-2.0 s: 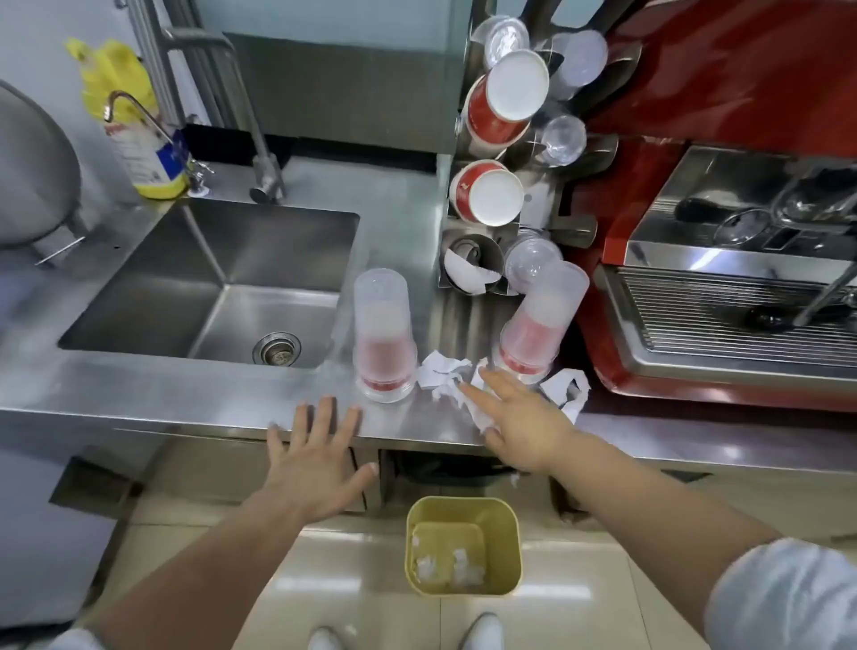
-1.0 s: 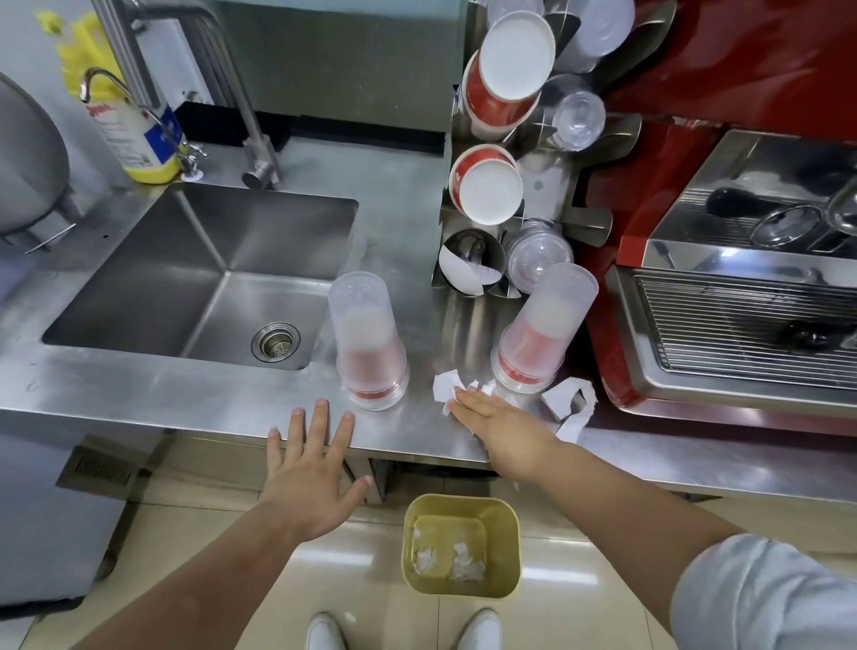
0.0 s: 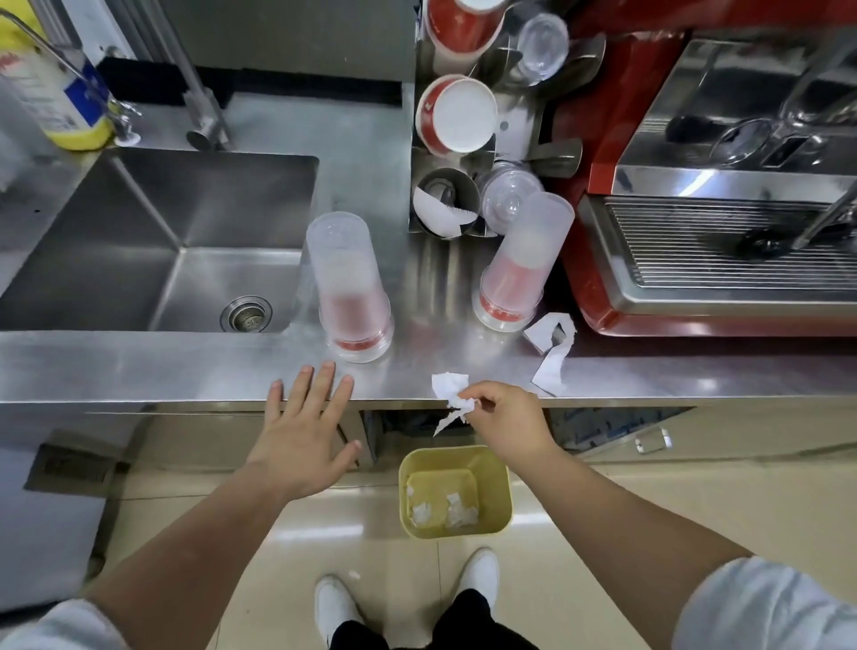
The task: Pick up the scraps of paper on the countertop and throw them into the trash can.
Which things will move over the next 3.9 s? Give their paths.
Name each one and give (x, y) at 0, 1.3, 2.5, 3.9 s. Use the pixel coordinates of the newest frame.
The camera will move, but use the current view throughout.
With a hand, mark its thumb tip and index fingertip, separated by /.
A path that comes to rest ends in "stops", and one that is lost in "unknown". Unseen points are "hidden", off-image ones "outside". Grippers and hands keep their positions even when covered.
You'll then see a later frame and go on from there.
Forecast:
crumpled white paper scrap: (453, 398) (442, 466) (423, 483) (423, 483)
long torn white paper strip: (552, 347) (552, 347) (549, 334) (476, 463)
left hand: (356, 443)/(342, 386) (349, 439)/(342, 376) (352, 451)/(358, 375) (359, 453)/(356, 388)
right hand: (471, 410)/(460, 401) (458, 474)/(459, 464) (525, 381)/(527, 385) (492, 459)/(479, 453)

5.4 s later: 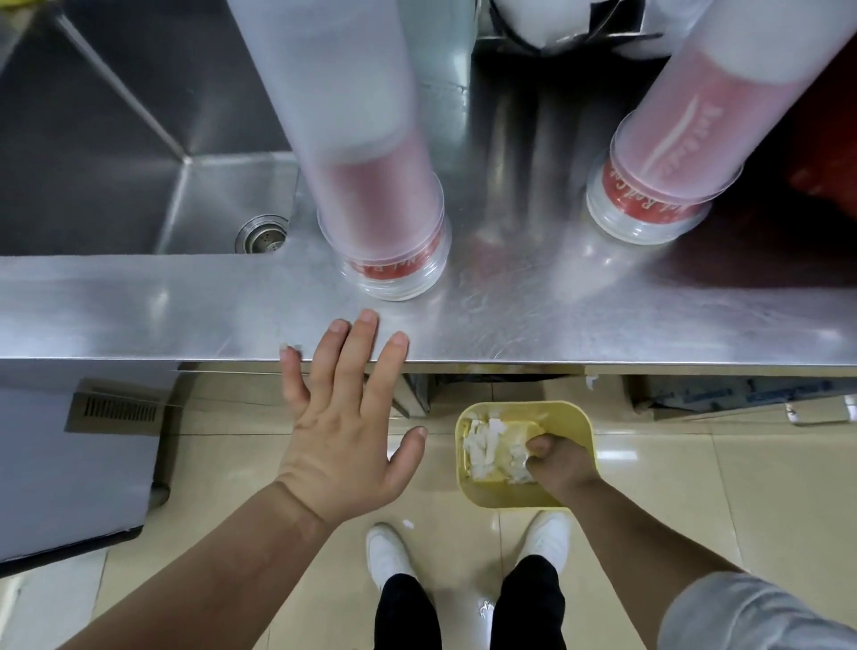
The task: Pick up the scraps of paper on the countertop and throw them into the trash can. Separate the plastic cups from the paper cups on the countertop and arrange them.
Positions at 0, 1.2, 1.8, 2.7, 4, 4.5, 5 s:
tall frosted plastic cup: (345, 121) (345, 121) (357, 113) (387, 135) (352, 21) outside hidden
left hand: (414, 426)/(391, 335) (299, 217)/(296, 168) (376, 173)/(348, 86) (397, 242)/(394, 137) (326, 156)/(319, 37) (326, 49)/outside unknown
right hand: (529, 459)/(525, 451) (446, 34)/(414, 26) (361, 15)/outside (341, 116)/outside outside unknown

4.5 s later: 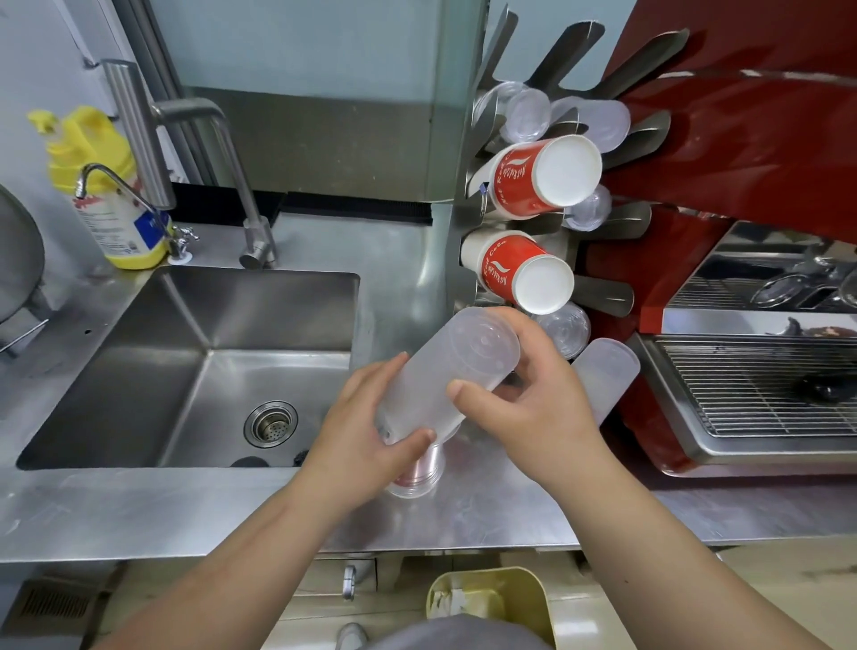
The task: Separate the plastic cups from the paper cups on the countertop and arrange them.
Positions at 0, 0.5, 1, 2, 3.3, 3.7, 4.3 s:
tall frosted plastic cup: (449, 377) (545, 373) (626, 458) (492, 474) (483, 467) stops
tall frosted plastic cup: (601, 375) (601, 375) (601, 375) (601, 375) (601, 375) (584, 386) (590, 388)
left hand: (432, 433)/(406, 349) (507, 439)/(478, 338) (612, 518)/(578, 418) (488, 513)/(487, 455) (589, 389)/(579, 322) (604, 386)/(601, 328) (613, 398)/(587, 347)
right hand: (452, 386)/(463, 323) (579, 416)/(608, 312) (663, 494)/(672, 411) (500, 491)/(504, 425) (621, 378)/(641, 328) (568, 433)/(590, 385) (547, 440)/(587, 386)

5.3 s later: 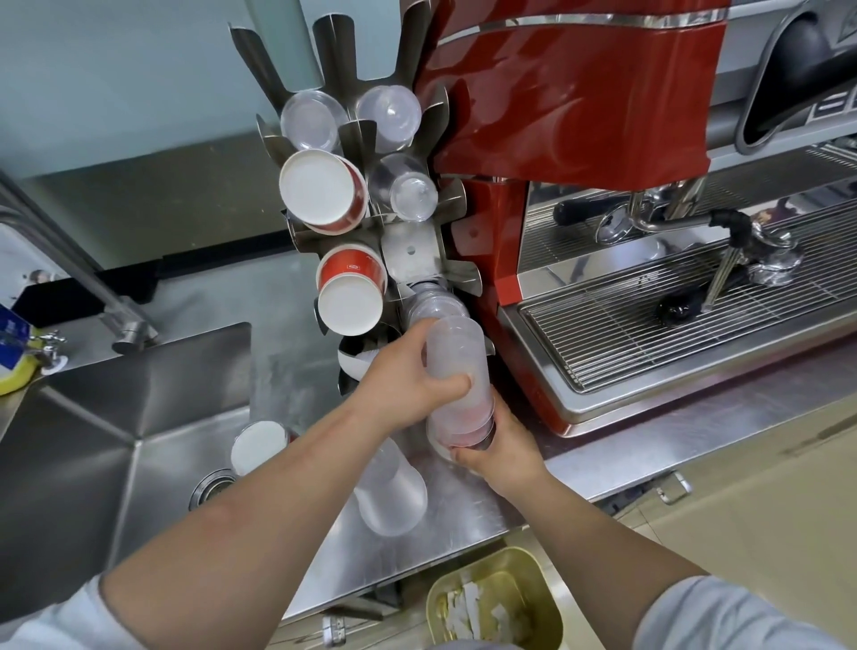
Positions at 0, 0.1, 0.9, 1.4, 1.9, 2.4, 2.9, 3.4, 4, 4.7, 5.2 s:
tall frosted plastic cup: (458, 375) (457, 372) (442, 364) (387, 397) (374, 467) (395, 487) (402, 500) (402, 500) (402, 500) (402, 500) hidden
tall frosted plastic cup: hidden hidden (427, 435) (427, 435) (427, 435) (427, 435) (450, 405) (458, 399) (473, 362) (382, 443) (395, 481)
left hand: (471, 379)/(457, 328) (470, 374)/(455, 322) (453, 385)/(440, 310) (399, 414)/(380, 340) (389, 479)/(375, 412) (411, 507)/(387, 434) (475, 392)/(439, 316) (471, 391)/(460, 353) (495, 370)/(486, 299) (416, 449)/(403, 370) (410, 495)/(389, 422)
right hand: (439, 452)/(477, 385) (442, 452)/(475, 389) (448, 457)/(468, 396) (441, 455)/(467, 399) (448, 456)/(469, 403) (443, 458)/(469, 402) (441, 457)/(468, 398) (438, 459)/(486, 379) (450, 463)/(470, 407) stops

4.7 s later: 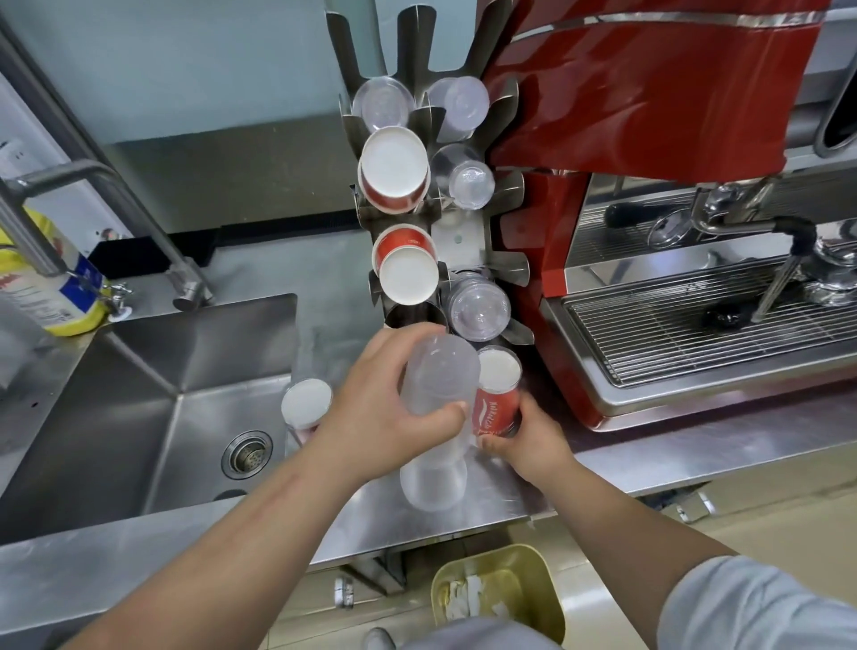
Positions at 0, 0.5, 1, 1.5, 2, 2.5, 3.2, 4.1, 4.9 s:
tall frosted plastic cup: (438, 395) (430, 448) (429, 456) stops
clear plastic cup: (495, 395) (495, 395) (495, 395) (503, 386) (503, 356) (499, 347) (229, 517) (281, 508) (274, 509)
left hand: (464, 409)/(460, 335) (445, 460)/(429, 392) (470, 402)/(456, 349) (501, 394)/(511, 353) (501, 374)/(502, 304) (503, 387)/(494, 282) (267, 560)/(218, 466) (285, 536)/(273, 470) (244, 496)/(251, 453)
right hand: (476, 446)/(499, 398) (477, 444)/(500, 398) (476, 446)/(507, 383) (482, 438)/(512, 382) (483, 412)/(512, 348) (471, 413)/(510, 326) (302, 553)/(289, 446) (318, 546)/(313, 485) (339, 494)/(328, 474)

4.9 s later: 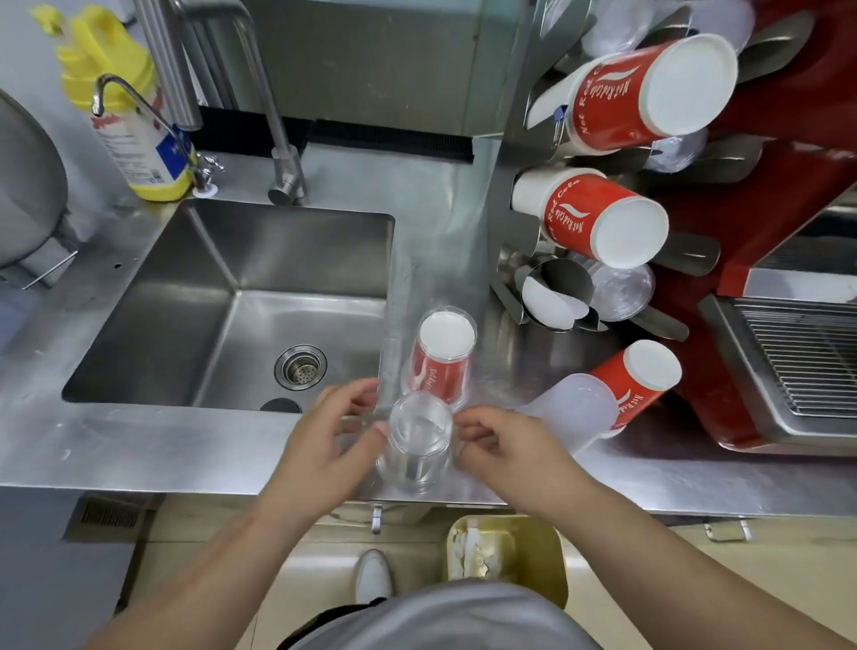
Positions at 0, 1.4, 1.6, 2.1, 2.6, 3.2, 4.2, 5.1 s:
clear plastic cup: (441, 358) (438, 343) (442, 325) (443, 303) (420, 401) (414, 429) (414, 436) (404, 436)
left hand: (387, 428)/(391, 384) (421, 381)/(427, 335) (420, 369)/(426, 315) (400, 373)/(400, 297) (387, 458)/(387, 387) (395, 468)/(394, 406) (398, 476)/(405, 425) (385, 373)/(394, 326)
right hand: (461, 446)/(448, 423) (431, 347)/(436, 272) (432, 329)/(432, 243) (424, 309)/(433, 178) (402, 428)/(397, 316) (408, 447)/(407, 363) (408, 456)/(406, 375) (444, 352)/(442, 288)

